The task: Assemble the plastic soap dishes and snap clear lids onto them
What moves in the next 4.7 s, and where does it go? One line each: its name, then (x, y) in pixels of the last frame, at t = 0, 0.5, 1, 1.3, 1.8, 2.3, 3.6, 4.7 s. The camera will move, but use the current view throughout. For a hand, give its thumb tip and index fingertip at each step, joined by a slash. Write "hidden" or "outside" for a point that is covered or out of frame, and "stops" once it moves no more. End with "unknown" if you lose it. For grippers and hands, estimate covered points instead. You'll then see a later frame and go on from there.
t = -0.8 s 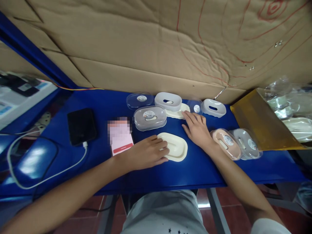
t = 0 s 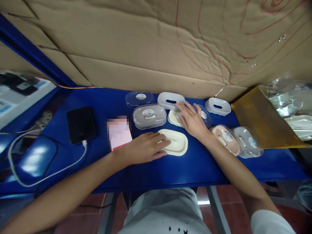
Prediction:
grey slotted soap dish insert: (171, 101) (179, 136) (168, 140) (169, 141) (171, 141) (173, 142) (172, 135) (171, 141)
clear lid with sticker: (203, 116) (203, 116) (203, 116) (203, 116) (200, 116) (190, 114) (176, 132) (171, 138)
left hand: (165, 151)/(169, 143) (165, 151)/(179, 136) (162, 155)/(171, 131) (162, 154)/(171, 131) (164, 153)/(172, 130) (167, 154)/(171, 132) (167, 150)/(166, 118) (163, 152)/(170, 134)
right hand: (179, 115)/(176, 106) (188, 148)/(179, 142) (178, 150)/(172, 144) (197, 119)/(204, 107) (197, 122)/(202, 112) (195, 128)/(196, 111) (184, 148)/(180, 133) (189, 133)/(185, 122)

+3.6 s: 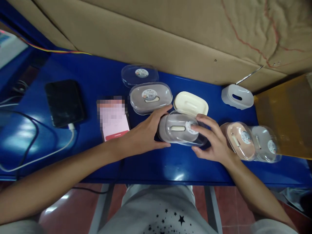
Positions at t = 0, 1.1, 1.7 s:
cream soap dish base: (178, 131) (175, 137) (180, 131)
grey slotted soap dish insert: (178, 129) (175, 135) (180, 128)
clear lid with sticker: (185, 127) (176, 133) (182, 128)
cream soap dish base: (191, 105) (191, 107) (213, 106)
left hand: (169, 144)/(173, 106) (165, 146)/(175, 127) (172, 139)/(178, 123)
right hand: (191, 145)/(189, 127) (197, 127)/(195, 113) (217, 117)/(215, 114)

